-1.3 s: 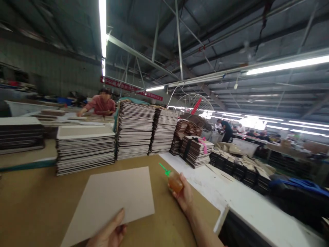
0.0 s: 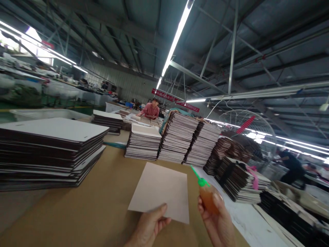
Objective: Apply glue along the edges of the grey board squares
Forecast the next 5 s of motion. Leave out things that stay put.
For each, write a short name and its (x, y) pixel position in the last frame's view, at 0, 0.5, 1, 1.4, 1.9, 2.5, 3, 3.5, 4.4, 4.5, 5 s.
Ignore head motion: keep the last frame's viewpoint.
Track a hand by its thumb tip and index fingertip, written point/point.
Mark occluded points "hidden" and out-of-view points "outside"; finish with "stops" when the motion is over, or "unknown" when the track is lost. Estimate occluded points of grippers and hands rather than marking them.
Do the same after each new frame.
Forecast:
grey board square: (162, 191) (163, 191) (165, 190) (166, 190) (166, 191) (167, 192) (167, 191) (167, 192) stops
glue bottle with green nozzle: (208, 196) (195, 198) (171, 204) (167, 207) (167, 209) (166, 210) (166, 208) (168, 211) (172, 202) (170, 205) (170, 205)
left hand: (167, 206)/(167, 205) (168, 207)/(170, 204) (169, 208)/(172, 200) (171, 211)/(173, 201) (172, 212)/(174, 204) stops
right hand: (212, 196)/(209, 189) (198, 197)/(199, 185) (169, 207)/(178, 193) (165, 209)/(173, 195) (165, 210)/(173, 197) (165, 211)/(171, 198) (166, 209)/(172, 197) (167, 212)/(173, 201) (171, 203)/(178, 192) stops

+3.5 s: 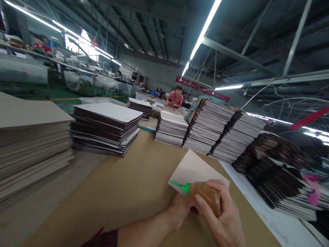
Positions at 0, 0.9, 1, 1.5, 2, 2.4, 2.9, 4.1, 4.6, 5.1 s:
grey board square: (197, 178) (197, 180) (196, 180) (197, 179) (197, 183) (195, 183) (196, 182) (198, 184) stops
glue bottle with green nozzle: (203, 195) (207, 188) (206, 190) (206, 190) (211, 183) (210, 184) (217, 181) hidden (233, 171) (247, 178)
left hand: (203, 196)/(205, 191) (203, 198)/(202, 192) (203, 198)/(203, 191) (203, 198)/(204, 192) (203, 198)/(202, 193) (202, 198)/(202, 193) (202, 198)/(203, 195) (202, 200)/(202, 203) (200, 199)/(200, 201) (203, 200)/(202, 200)
right hand: (201, 195)/(207, 187) (206, 188)/(212, 180) (205, 190)/(210, 181) (206, 190)/(210, 180) (211, 184)/(216, 176) (210, 183)/(214, 175) (218, 179)/(220, 174) unknown

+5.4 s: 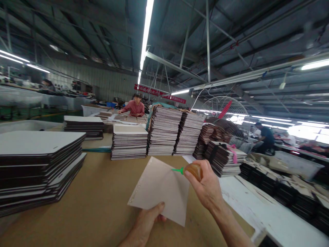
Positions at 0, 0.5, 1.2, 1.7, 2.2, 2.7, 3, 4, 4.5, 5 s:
glue bottle with green nozzle: (192, 172) (205, 177) (211, 184) (211, 186) (213, 195) (214, 207) (213, 212) (212, 205) (214, 202) (213, 209)
left hand: (163, 203)/(164, 203) (164, 202)/(163, 202) (164, 202)/(162, 198) (164, 202)/(162, 199) (163, 202)/(163, 201) (162, 201)/(162, 198) (163, 201)/(162, 194) (163, 202)/(162, 198) stops
right hand: (188, 171)/(192, 165) (203, 176)/(206, 171) (209, 182)/(212, 177) (208, 186)/(212, 180) (212, 193)/(215, 187) (212, 206)/(215, 199) (211, 214)/(214, 206) (210, 207)/(213, 199) (211, 203)/(215, 195) (212, 207)/(214, 199)

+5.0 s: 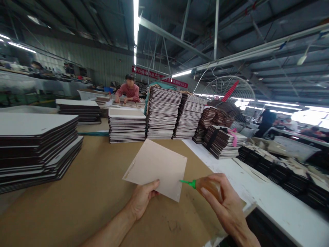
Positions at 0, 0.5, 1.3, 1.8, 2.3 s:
glue bottle with green nozzle: (208, 187) (206, 196) (207, 189) (206, 197) (206, 200)
right hand: (206, 185)/(210, 178) (204, 196)/(207, 187) (206, 190)/(210, 182) (205, 194)/(208, 187) (204, 200)/(206, 192)

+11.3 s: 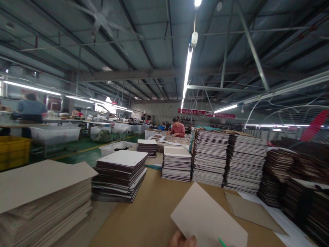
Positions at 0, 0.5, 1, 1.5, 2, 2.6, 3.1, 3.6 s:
glue bottle with green nozzle: hidden hidden outside (200, 234) (188, 244) (197, 242) (196, 245) outside
grey board square: hidden (199, 223) (195, 216) (192, 211) (186, 206) (193, 214) (196, 217) (196, 217)

